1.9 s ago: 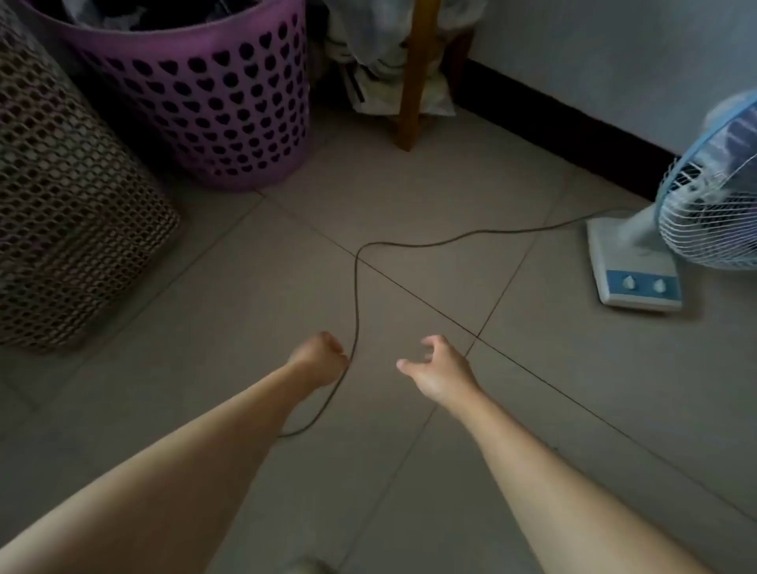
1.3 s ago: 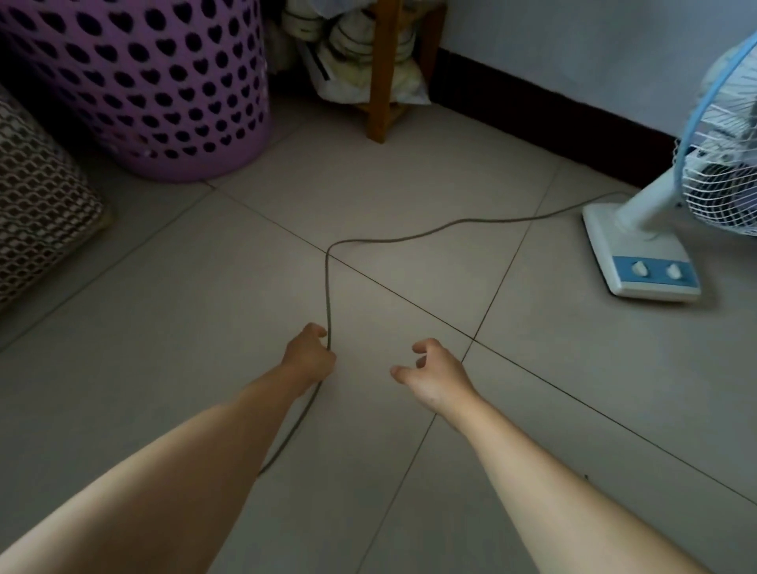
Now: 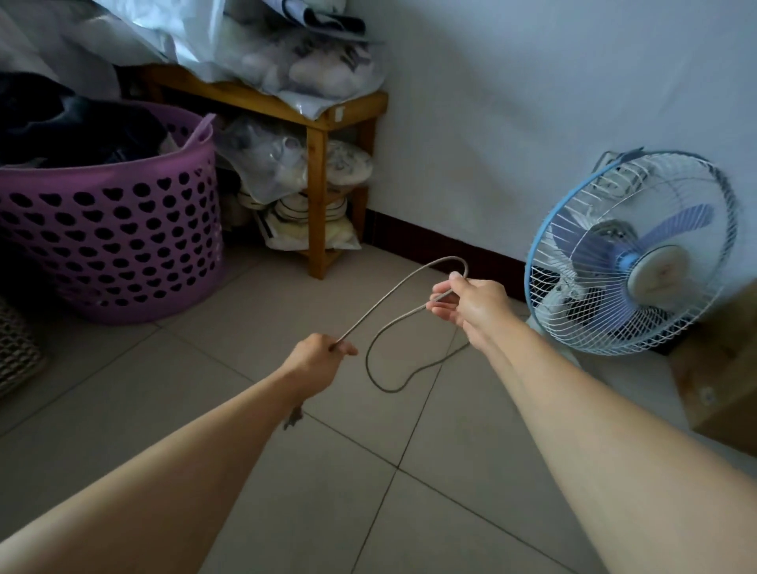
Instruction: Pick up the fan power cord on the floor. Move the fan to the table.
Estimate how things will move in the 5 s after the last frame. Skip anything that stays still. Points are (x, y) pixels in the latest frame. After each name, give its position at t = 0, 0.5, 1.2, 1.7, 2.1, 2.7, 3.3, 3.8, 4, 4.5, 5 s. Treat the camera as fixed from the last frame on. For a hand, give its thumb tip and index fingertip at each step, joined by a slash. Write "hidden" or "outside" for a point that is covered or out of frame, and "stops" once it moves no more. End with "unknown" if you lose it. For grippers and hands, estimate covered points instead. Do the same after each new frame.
white and blue table fan: (603, 278) (603, 278) (603, 278) (571, 278) (568, 283) (551, 288) (551, 285) (557, 288) (566, 272) (630, 143) outside
gray fan power cord: (400, 314) (439, 309) (491, 370) (476, 360) (464, 349) (450, 339) (448, 338) (450, 338) (457, 334) (486, 254) outside
left hand: (341, 342)/(356, 353) (445, 301)/(457, 324) (501, 336)/(510, 337) (512, 362)/(515, 355) (510, 358)/(512, 354) (502, 354)/(492, 363) (504, 355)/(481, 364) (508, 357)/(486, 360) (513, 345)/(490, 348) (560, 252)/(523, 260) outside
right hand: (455, 275)/(438, 292) (522, 290)/(518, 288) (559, 375)/(561, 376) (566, 376)/(589, 374) (551, 378)/(585, 381) (542, 355)/(563, 381) (547, 364)/(567, 388) (549, 369)/(561, 388) (556, 360)/(569, 378) (625, 260)/(625, 292) outside

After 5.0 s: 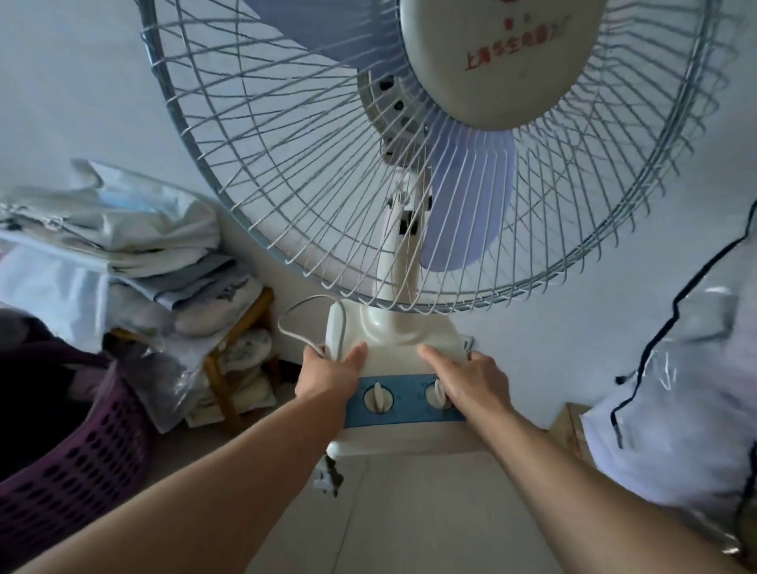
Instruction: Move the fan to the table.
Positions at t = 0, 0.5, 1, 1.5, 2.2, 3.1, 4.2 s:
white and blue table fan: (414, 178) outside hidden hidden hidden hidden hidden
gray fan power cord: (298, 338) (129, 62) hidden hidden hidden hidden hidden
left hand: (361, 337)/(331, 345) (253, 36)/(212, 110) unknown
right hand: (423, 342)/(446, 364) (390, 3)/(448, 109) unknown

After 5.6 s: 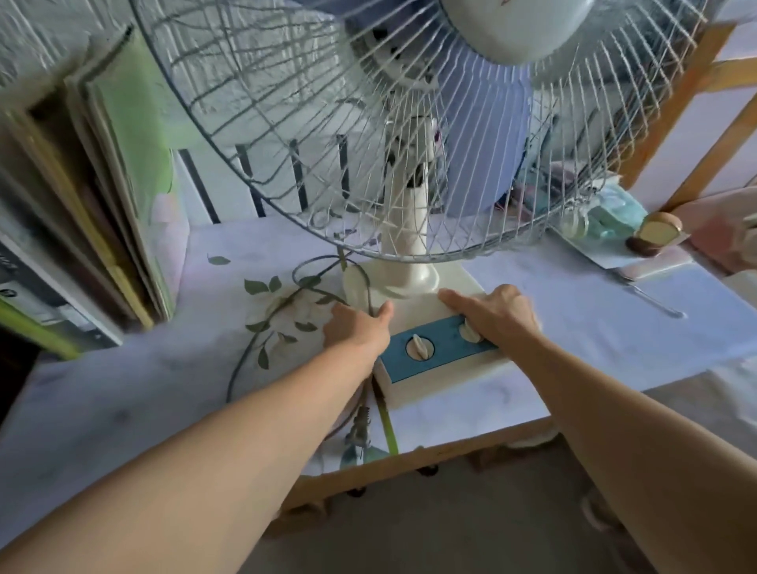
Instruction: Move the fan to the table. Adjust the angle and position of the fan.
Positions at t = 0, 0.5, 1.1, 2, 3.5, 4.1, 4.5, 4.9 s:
white and blue table fan: (416, 148) (431, 162) (446, 136) (464, 97) (532, 111) (568, 120) (584, 123) (578, 118)
gray fan power cord: (296, 298) (309, 294) (310, 294) (214, 293) (225, 267) stops
left hand: (386, 298)/(335, 311) (405, 304)/(359, 319) (356, 335)/(369, 343) (225, 334)/(218, 302) (431, 223)/(437, 194) (483, 244)/(447, 211) (524, 249)/(470, 226) (499, 255)/(501, 235)
right hand: (441, 289)/(482, 310) (450, 289)/(485, 302) (458, 303)/(501, 292) (364, 359)/(431, 322) (418, 343)/(430, 298) (507, 360)/(497, 309) (547, 312)/(535, 288) (459, 354)/(524, 304)

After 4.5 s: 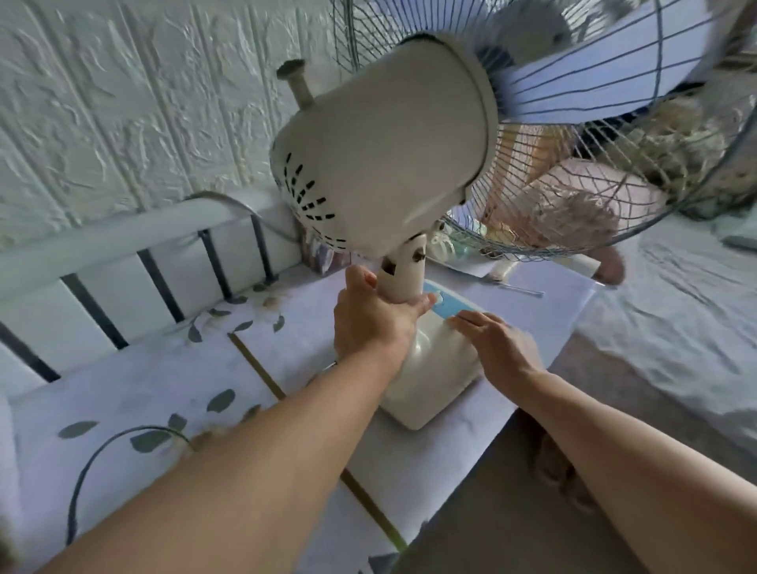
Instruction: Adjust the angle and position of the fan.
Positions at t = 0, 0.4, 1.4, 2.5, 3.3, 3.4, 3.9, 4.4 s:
white and blue table fan: (438, 178) (435, 175) (427, 183) (426, 110) (410, 123) (415, 130) (420, 129) (421, 122)
left hand: (436, 289)/(382, 284) (419, 302)/(413, 283) (451, 279)/(410, 277) (358, 254)/(339, 211) (359, 245)/(358, 217) (372, 244)/(373, 222) (403, 246)/(403, 250) (393, 239)/(392, 236)
right hand: (467, 332)/(446, 314) (416, 405)/(446, 333) (460, 404)/(432, 330) (387, 259)/(545, 139) (380, 152)/(506, 101) (384, 152)/(503, 102) (377, 146)/(496, 101) (371, 147)/(495, 99)

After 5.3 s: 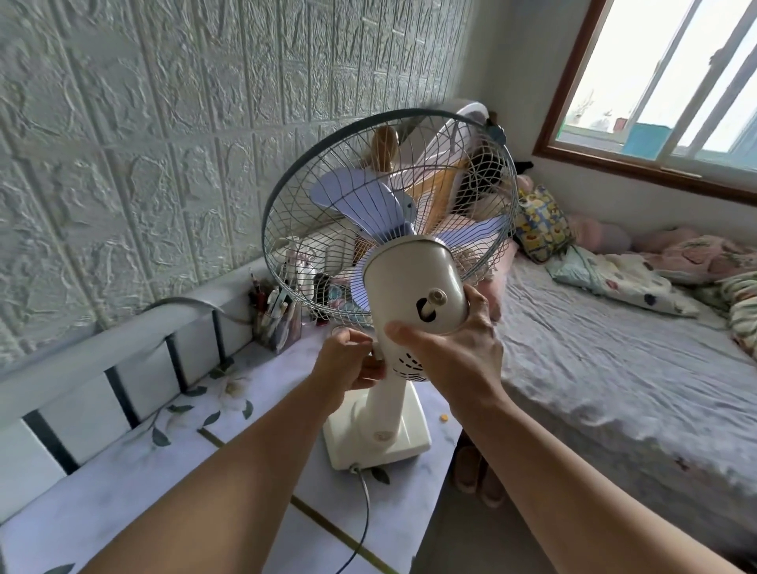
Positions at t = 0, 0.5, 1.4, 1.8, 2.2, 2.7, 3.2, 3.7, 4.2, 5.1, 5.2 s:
left hand: (377, 346)/(378, 344) (369, 346)/(370, 347) (376, 348)/(379, 358) (374, 355)/(377, 360) (376, 354)/(374, 358) (382, 354)/(378, 348) (380, 347)/(377, 354) (380, 344)/(376, 361) stops
right hand: (393, 324)/(448, 282) (392, 322)/(448, 281) (387, 305)/(441, 275) (388, 285)/(435, 273) (385, 282)/(433, 278) stops

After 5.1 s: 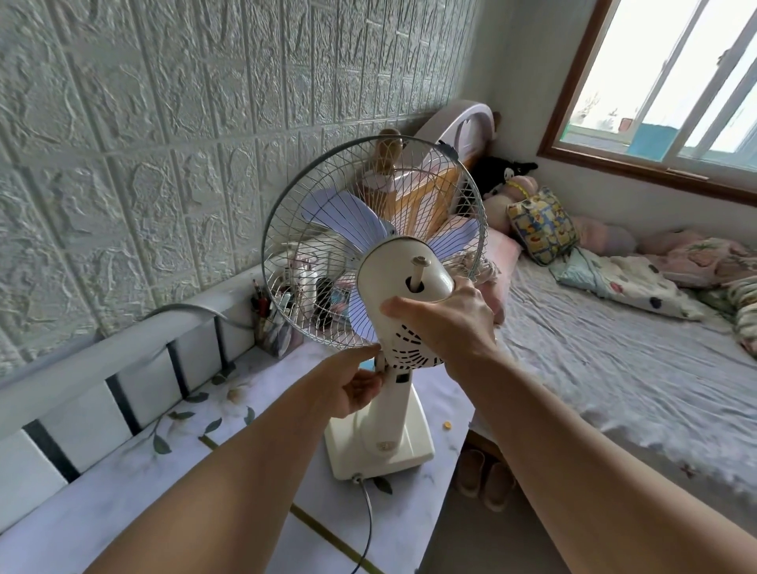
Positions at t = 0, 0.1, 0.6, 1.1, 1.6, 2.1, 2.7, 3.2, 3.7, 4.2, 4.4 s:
white and blue table fan: (390, 293) (390, 292) (389, 292) (390, 296) (389, 297) (390, 296) (393, 302) (394, 299) (394, 299) (370, 284) (367, 282)
left hand: (386, 349)/(385, 378) (387, 353)/(384, 373) (383, 368)/(374, 361) (368, 362)/(369, 347) (355, 354)/(362, 334) (361, 357)/(358, 339) (361, 360)/(352, 340) (388, 384)/(387, 376) (422, 386)/(371, 368) (408, 375)/(368, 369) (403, 377)/(372, 368)
right hand: (385, 299)/(435, 287) (385, 298)/(435, 287) (384, 299)/(433, 288) (377, 293)/(435, 290) (375, 288)/(437, 288) (377, 288)/(440, 284) (393, 327)/(453, 313) (424, 374)/(462, 327) (447, 411)/(450, 361) (411, 415)/(408, 375) (414, 416)/(406, 379)

